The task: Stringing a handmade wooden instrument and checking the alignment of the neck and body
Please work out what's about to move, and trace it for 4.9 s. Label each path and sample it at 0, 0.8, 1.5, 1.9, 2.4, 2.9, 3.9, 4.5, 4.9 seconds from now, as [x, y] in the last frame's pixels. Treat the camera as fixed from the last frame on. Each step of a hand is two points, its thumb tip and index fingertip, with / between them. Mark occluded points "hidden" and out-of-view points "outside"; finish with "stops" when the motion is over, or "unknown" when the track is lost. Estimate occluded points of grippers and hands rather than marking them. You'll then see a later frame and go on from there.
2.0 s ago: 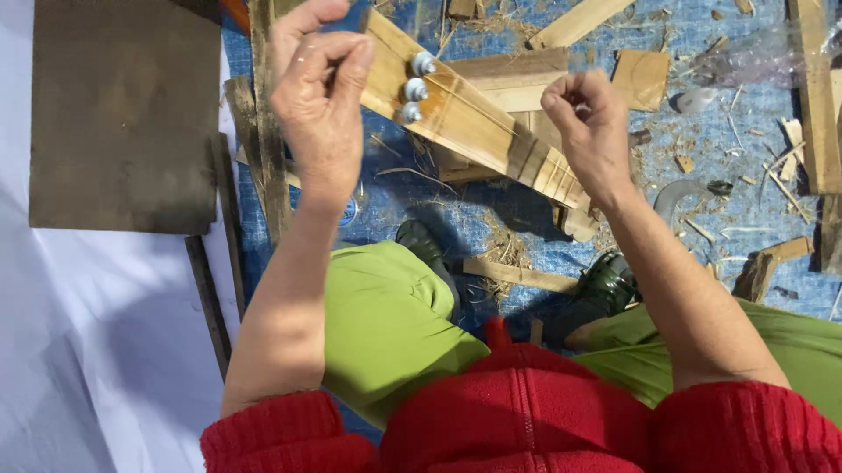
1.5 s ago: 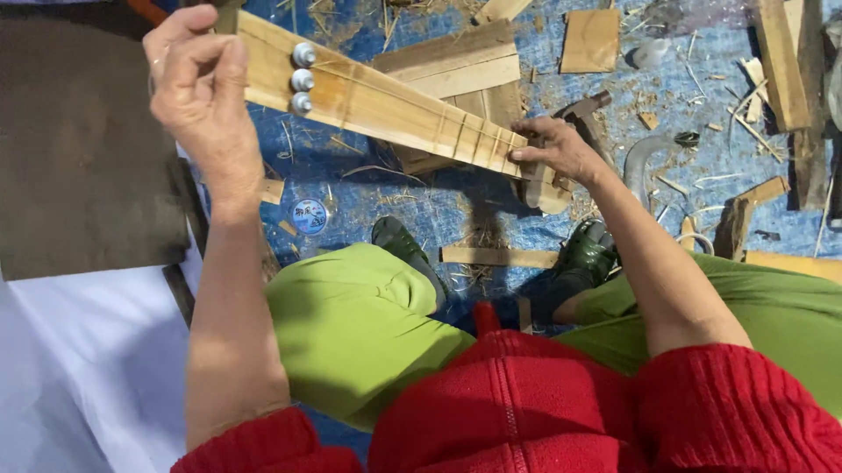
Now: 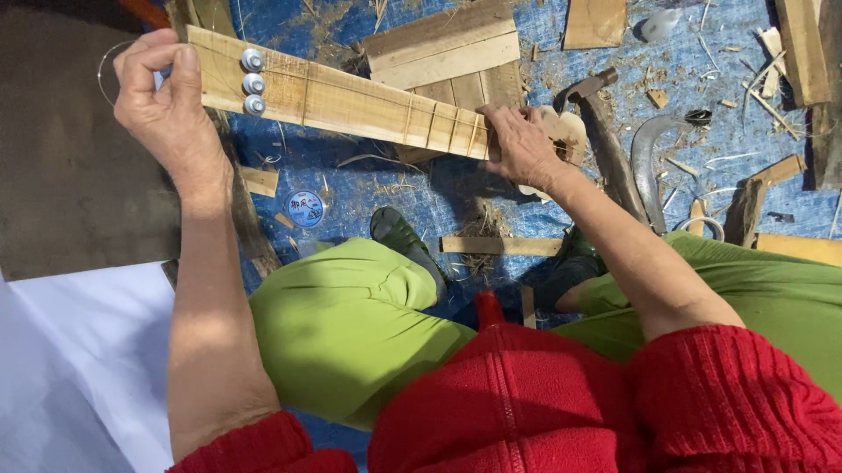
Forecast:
small handmade wooden guitar: [401, 116] [442, 87] [435, 90] [437, 91] [426, 91] [432, 93] [451, 95] [453, 95] [431, 97]
thin clear nylon string: [108, 68] [254, 155] [245, 152] [240, 152] [228, 149] [243, 141] [230, 153] [225, 149] [222, 150]
left hand: [186, 47]/[189, 58] [248, 150]/[249, 151] [242, 152]/[240, 150] [234, 151]/[231, 152] [228, 145]/[225, 148] [240, 141]/[237, 142] [219, 153]/[229, 162] [214, 152]/[224, 156] [209, 152]/[224, 156]
right hand: [481, 171]/[479, 111] [477, 96]/[450, 52] [470, 109]/[478, 70] [531, 88]/[543, 51] [499, 102]/[504, 67] [442, 122]/[445, 84] [376, 145]/[356, 97] [374, 154]/[344, 95] [370, 161]/[336, 123]

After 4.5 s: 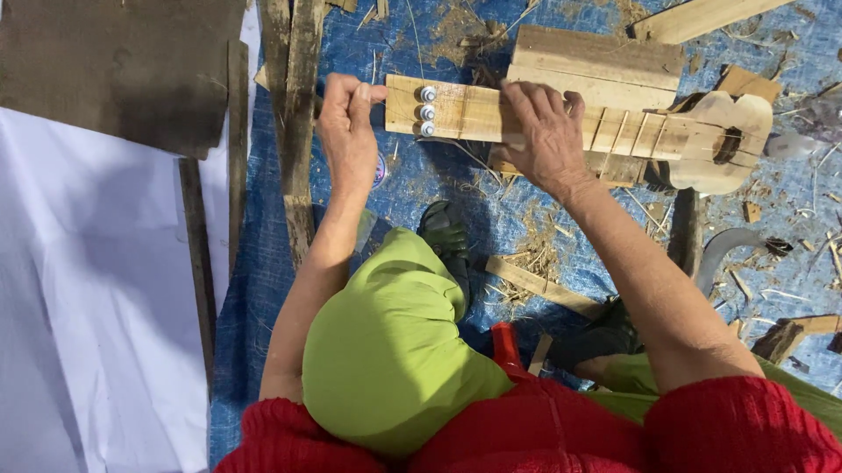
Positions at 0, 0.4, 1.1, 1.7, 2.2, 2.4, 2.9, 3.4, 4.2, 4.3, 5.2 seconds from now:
small handmade wooden guitar: [592, 129] [589, 126] [605, 140] stops
thin clear nylon string: [374, 89] [369, 90] [400, 102] [406, 95] [423, 89] [410, 92] [384, 114] [435, 117] [443, 158] [450, 158] [451, 160]
left hand: [361, 88]/[368, 97] [357, 87]/[364, 96] [390, 99]/[394, 110] [393, 93]/[400, 106] [414, 88]/[415, 98] [403, 86]/[403, 88] [340, 134]/[341, 146] [442, 117]/[437, 133] [435, 133]/[433, 130] [438, 133]/[438, 131] [430, 119]/[435, 124]
right hand: [493, 155]/[504, 83] [489, 162]/[485, 110] [519, 156]/[524, 109] [503, 156]/[531, 97] [433, 118]/[431, 121] [406, 99]/[425, 120] [427, 95]/[459, 110] [435, 133]/[451, 132] [459, 198]/[452, 173] [459, 199]/[453, 184] [476, 199]/[477, 197]

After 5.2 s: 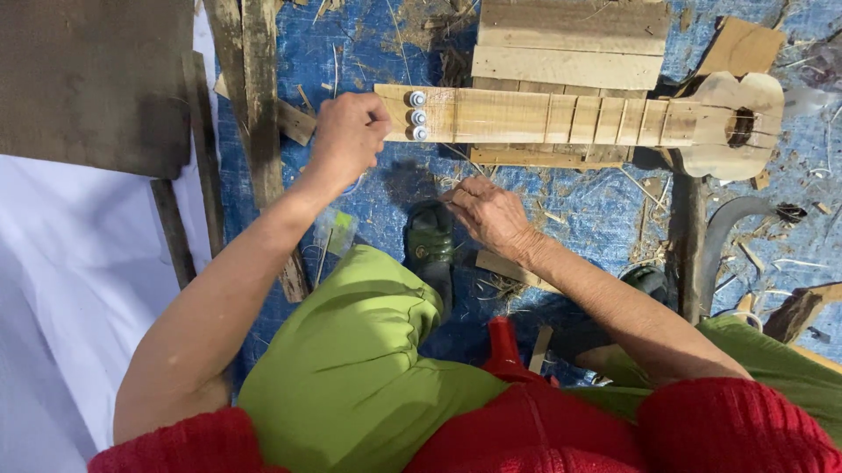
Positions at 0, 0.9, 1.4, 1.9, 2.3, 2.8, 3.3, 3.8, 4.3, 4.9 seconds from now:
thin clear nylon string: [416, 167] [442, 129] [432, 138] [415, 152] [422, 159] [431, 161] [438, 157] [448, 146] [441, 142] [435, 159]
left hand: [387, 125]/[393, 130] [368, 119]/[374, 133] [373, 129]/[380, 139] [408, 158]/[412, 164] [413, 144]/[381, 78] [422, 140]/[395, 86] [425, 141]/[396, 87] [427, 146]/[399, 89] [431, 148]/[411, 98] [429, 147]/[405, 94]
right hand: [448, 206]/[448, 203] [499, 130]/[499, 118] [464, 158]/[463, 156] [416, 152]/[414, 155] [432, 167]/[419, 168] [443, 174]/[431, 174] [454, 164]/[441, 167] [461, 142]/[451, 146] [447, 144]/[438, 146] [442, 182]/[431, 175]

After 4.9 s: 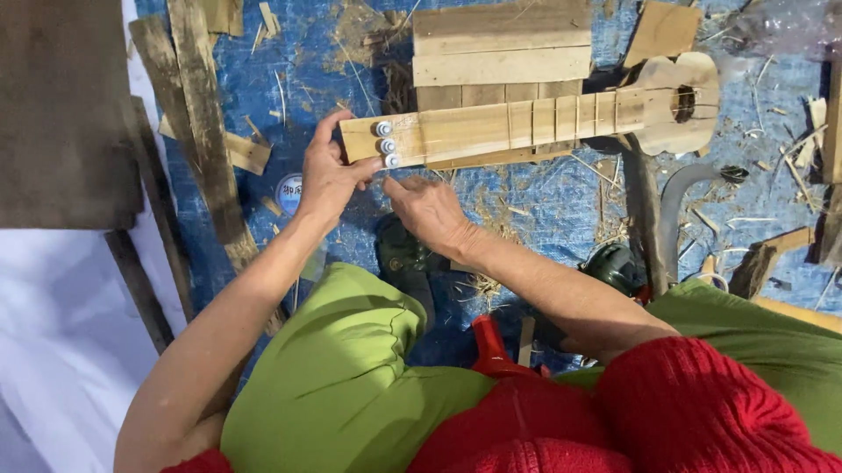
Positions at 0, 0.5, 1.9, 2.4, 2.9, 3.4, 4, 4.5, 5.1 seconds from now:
thin clear nylon string: [388, 175] [390, 175] [395, 153] [370, 152] [385, 184] [387, 181] [406, 157] [395, 152] [366, 160]
right hand: [399, 195]/[387, 190] [403, 193]/[391, 186] [397, 153]/[401, 156] [367, 158]/[367, 158] [390, 202]/[385, 203] [396, 198]/[391, 197] [414, 153]/[427, 154] [395, 148]/[401, 162] [366, 158]/[375, 159]

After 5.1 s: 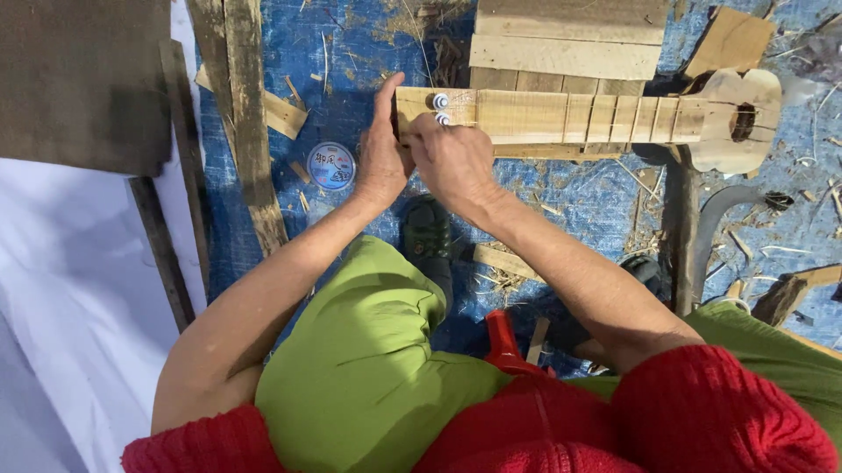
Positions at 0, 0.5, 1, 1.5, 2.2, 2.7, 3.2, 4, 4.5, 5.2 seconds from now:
thin clear nylon string: [414, 134] [407, 96] [398, 100] [412, 104] [393, 119] [388, 118] [385, 114] [420, 109] [433, 110] [441, 126]
left hand: [419, 136]/[401, 77] [437, 137]/[402, 77] [420, 121]/[418, 117] [402, 125]/[392, 133] [425, 114]/[424, 120] [426, 130]/[427, 131] [422, 138]/[411, 136] [410, 130]/[413, 139] [421, 122]/[425, 129] [420, 161]/[411, 170]
right hand: [415, 132]/[423, 134] [414, 95]/[416, 92] [416, 111]/[429, 103] [424, 106]/[448, 92] [410, 110]/[388, 113] [399, 99]/[402, 107] [356, 94]/[363, 87] [427, 115]/[423, 103] [429, 129]/[416, 116] [467, 78]/[469, 80]

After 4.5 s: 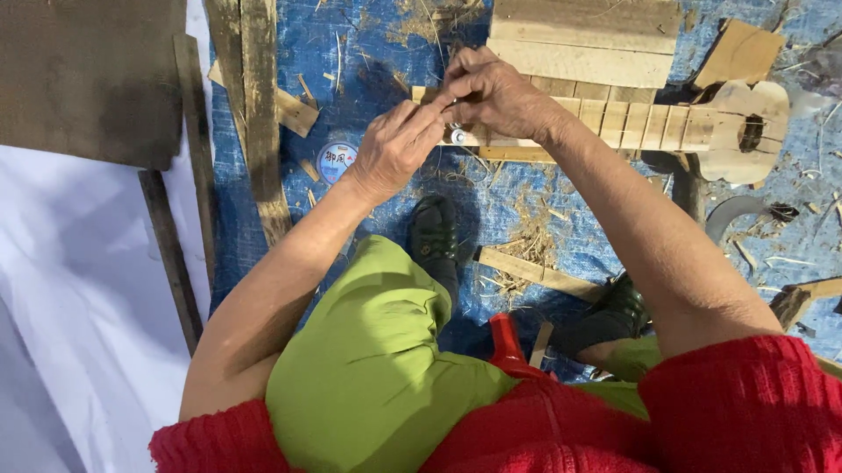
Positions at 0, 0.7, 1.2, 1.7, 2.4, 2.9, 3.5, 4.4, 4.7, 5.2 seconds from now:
thin clear nylon string: [445, 104] [452, 121] [453, 105] [429, 107] [437, 106] [463, 113] [456, 135] [474, 122] [466, 135] [449, 142]
left hand: [434, 115]/[437, 122] [430, 155]/[421, 164] [385, 129]/[406, 141] [434, 148]/[436, 158] [434, 149]/[432, 159] [445, 131]/[445, 122] [440, 121]/[447, 126] [437, 135]/[448, 129] [439, 135]/[447, 130] [436, 128]/[441, 127]
right hand: [440, 124]/[428, 110] [479, 75]/[480, 76] [465, 81]/[476, 82] [431, 71]/[437, 77] [445, 73]/[436, 66] [493, 86]/[489, 90] [464, 171]/[471, 171] [513, 94]/[510, 101] [484, 136]/[484, 136] [457, 162]/[454, 164]

